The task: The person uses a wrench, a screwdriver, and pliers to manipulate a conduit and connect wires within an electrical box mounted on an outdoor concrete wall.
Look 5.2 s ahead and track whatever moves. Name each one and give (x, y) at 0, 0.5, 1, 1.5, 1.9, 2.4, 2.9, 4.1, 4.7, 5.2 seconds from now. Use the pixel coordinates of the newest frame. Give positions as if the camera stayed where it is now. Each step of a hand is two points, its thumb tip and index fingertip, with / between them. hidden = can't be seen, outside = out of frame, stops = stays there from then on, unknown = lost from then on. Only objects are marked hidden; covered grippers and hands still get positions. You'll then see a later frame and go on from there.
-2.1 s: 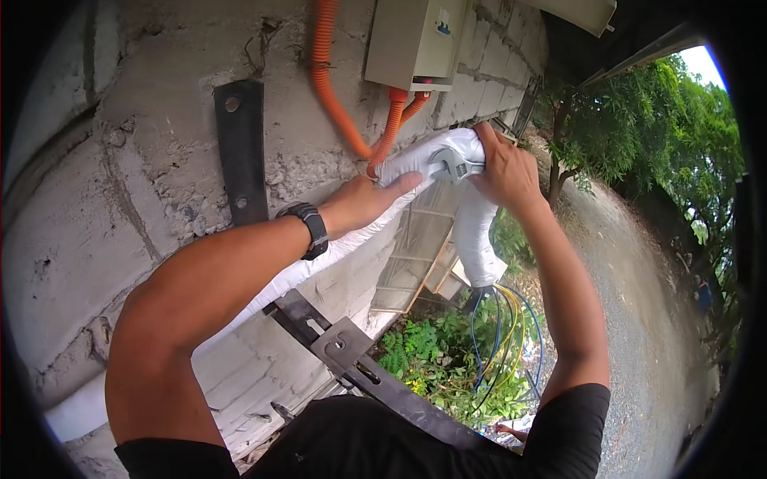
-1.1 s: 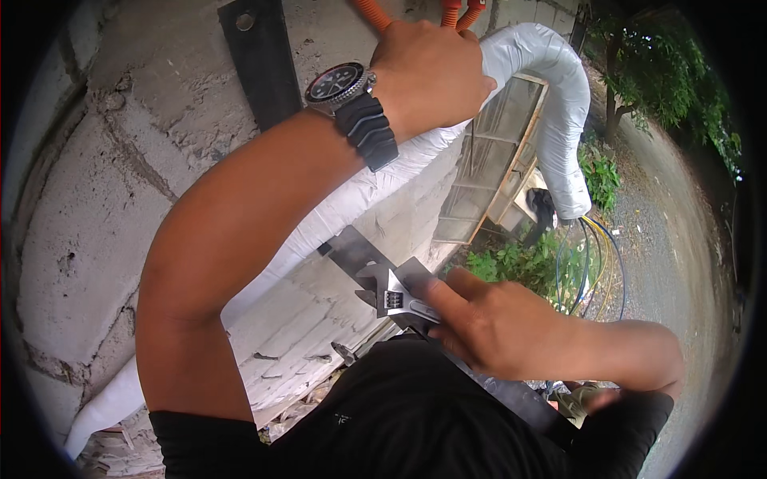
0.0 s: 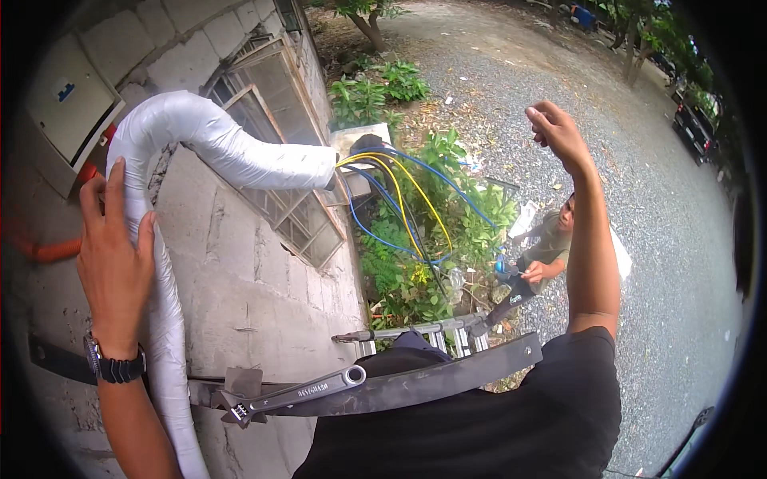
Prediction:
blue and black screwdriver: (500, 266) (524, 265) outside outside outside outside outside outside outside outside
white tape-wrapped pipe bundle: (134, 198) (155, 203) (144, 208) (137, 210) stops
left hand: (138, 215)/(118, 161) (164, 203)/(136, 149) (140, 203)/(116, 165) (84, 55)/(92, 26) (104, 53)/(107, 46) (100, 53)/(103, 48) (100, 52)/(101, 51) (132, 21)/(124, 19) (126, 19)/(127, 16) (134, 20)/(136, 7)
right hand: (527, 110)/(526, 114) (524, 282)/(523, 259) (518, 16)/outside unknown

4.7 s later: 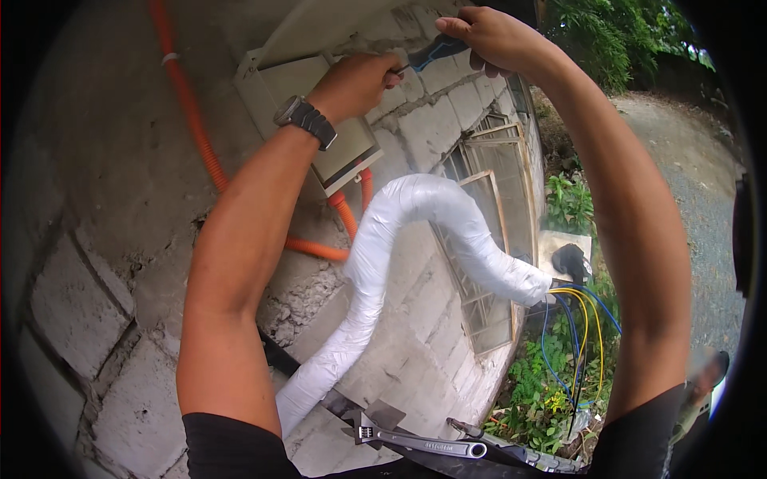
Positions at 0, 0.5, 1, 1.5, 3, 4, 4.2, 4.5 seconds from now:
left hand: (394, 78)/(395, 75) (403, 83)/(403, 70) (400, 84)/(397, 75) (404, 87)/(394, 81) (389, 98)/(380, 90) (355, 102)/(356, 96) stops
right hand: (447, 35)/(464, 46) (450, 50)/(446, 34) (449, 41)/(456, 39) (449, 48)/(454, 30) (451, 35)/(466, 25) (451, 46)/(467, 22) (455, 26)/(463, 11) (450, 35)/(459, 25)

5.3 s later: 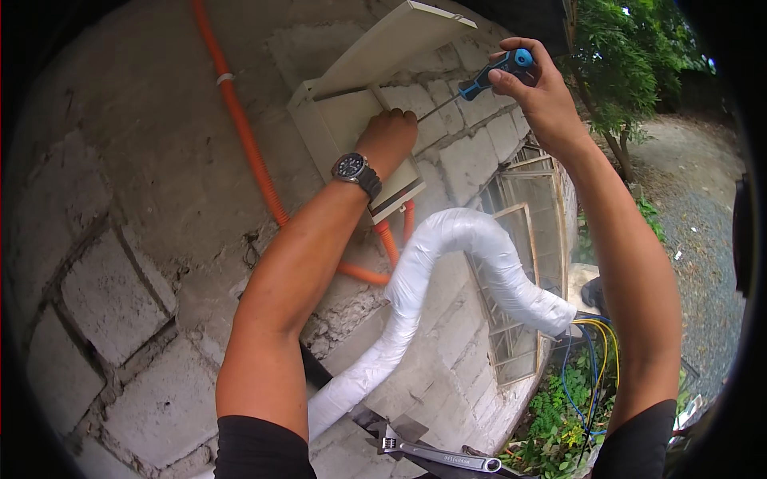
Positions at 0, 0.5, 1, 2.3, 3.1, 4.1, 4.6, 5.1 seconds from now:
blue and black screwdriver: (470, 91) (483, 98) hidden hidden hidden (534, 312) (669, 254) (698, 312)
beige inner breaker cover plate: (366, 144) (366, 144) (378, 162) (667, 263) hidden hidden hidden hidden
left hand: (401, 132)/(401, 127) (379, 107)/(386, 107) (353, 124)/(352, 122) (396, 108)/(395, 104) (418, 135)/(414, 135) (503, 320)/(507, 264) (385, 141)/(365, 136) (321, 98)/(307, 88)
right hand: (490, 71)/(498, 47) (466, 109)/(468, 99) (390, 215)/(402, 175) (690, 279)/(691, 270) unknown

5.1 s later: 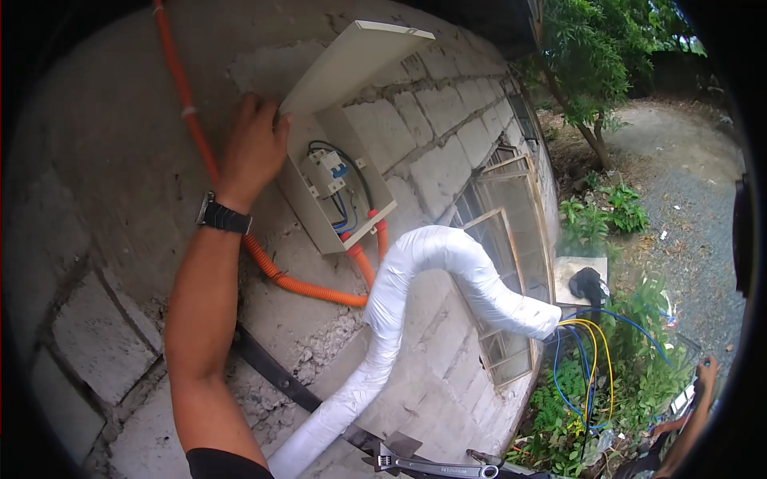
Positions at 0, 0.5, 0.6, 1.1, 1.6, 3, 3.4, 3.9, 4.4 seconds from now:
blue and black screwdriver: (693, 302) (707, 332) (709, 286) (627, 219) (581, 190) (536, 129) (505, 135) (461, 145) (457, 147)
small metal screw: hidden hidden hidden hidden hidden (423, 146) (400, 146) (378, 157) (382, 156)
left hand: (296, 117)/(282, 107) (321, 114)/(300, 109) (392, 166)/(370, 160) (583, 219)/(581, 210) (544, 213)/(543, 201) (408, 146)/(408, 140) (390, 146)/(388, 144) (367, 162)/(373, 157) (376, 163)/(376, 159)

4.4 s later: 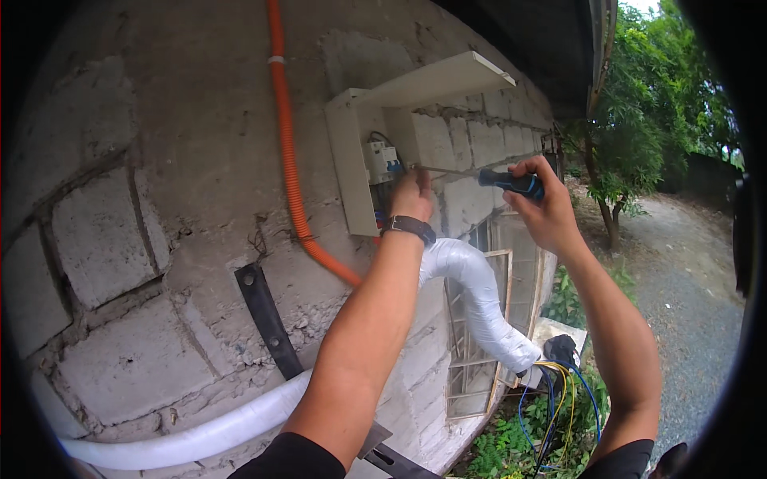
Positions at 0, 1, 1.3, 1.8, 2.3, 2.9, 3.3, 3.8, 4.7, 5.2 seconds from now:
blue and black screwdriver: (489, 177) (489, 161) (497, 167) (486, 165) (492, 162) stops
left hand: (408, 171)/(408, 167) (443, 172)/(444, 168) (523, 255)/(523, 246) outside outside outside outside/(502, 471) (436, 473)/(481, 448) (370, 275)/(364, 268) (374, 279)/(376, 269)
right hand: (510, 195)/(520, 173) (512, 176)/(514, 152) (518, 176)/(515, 155) (517, 177)/(500, 157) (514, 170)/(505, 150) (501, 153)/(513, 146) (501, 160)/(514, 145) (505, 151)/(522, 139) (509, 154)/(523, 139) (506, 148)/(529, 137)

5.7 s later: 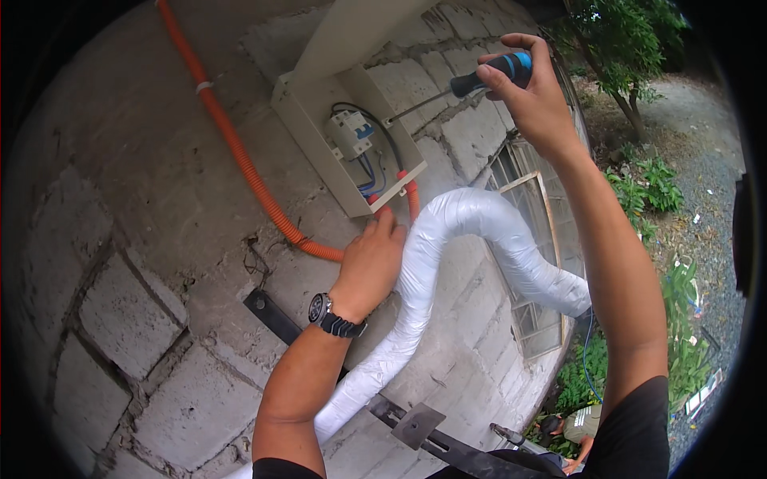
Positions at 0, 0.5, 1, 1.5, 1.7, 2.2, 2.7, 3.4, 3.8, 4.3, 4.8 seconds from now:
blue and black screwdriver: (463, 85) (466, 88) (468, 89) (468, 89) (468, 90) (468, 89) (464, 88) (468, 84) (461, 70) (443, 81) (436, 87)
left hand: (395, 251)/(397, 234) (399, 258)/(404, 239) (386, 271)/(392, 258) (392, 273)/(394, 264) (390, 274)/(395, 262) (392, 274)/(398, 258) (393, 273)/(396, 267) (387, 271)/(393, 257) (331, 122)/(338, 116) (370, 65)/(351, 78) (367, 76)/(348, 89)
right hand: (482, 66)/(501, 44) (490, 74)/(508, 47) (493, 81)/(504, 58) (492, 77)/(503, 58) (490, 76)/(502, 59) (492, 69)/(504, 58) (490, 80)/(499, 54) (486, 58)/(507, 51) (493, 40)/(511, 31) (474, 65)/(493, 54) (466, 75)/(483, 61)

